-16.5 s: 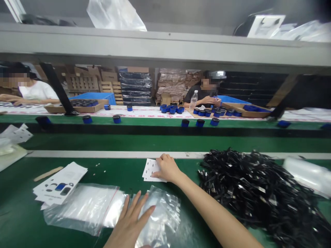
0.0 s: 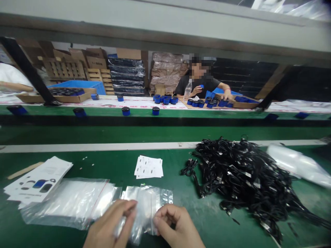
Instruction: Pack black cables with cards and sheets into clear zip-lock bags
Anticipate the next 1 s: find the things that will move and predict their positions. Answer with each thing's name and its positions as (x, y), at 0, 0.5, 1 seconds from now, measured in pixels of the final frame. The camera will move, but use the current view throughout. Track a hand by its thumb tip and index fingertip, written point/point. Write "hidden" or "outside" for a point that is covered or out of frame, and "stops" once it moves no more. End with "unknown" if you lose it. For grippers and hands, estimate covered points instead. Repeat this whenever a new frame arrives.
single clear zip-lock bag: (142, 217) (143, 230) (140, 235)
right hand: (151, 219)/(153, 226) (145, 236)/(140, 246) (149, 241)/outside

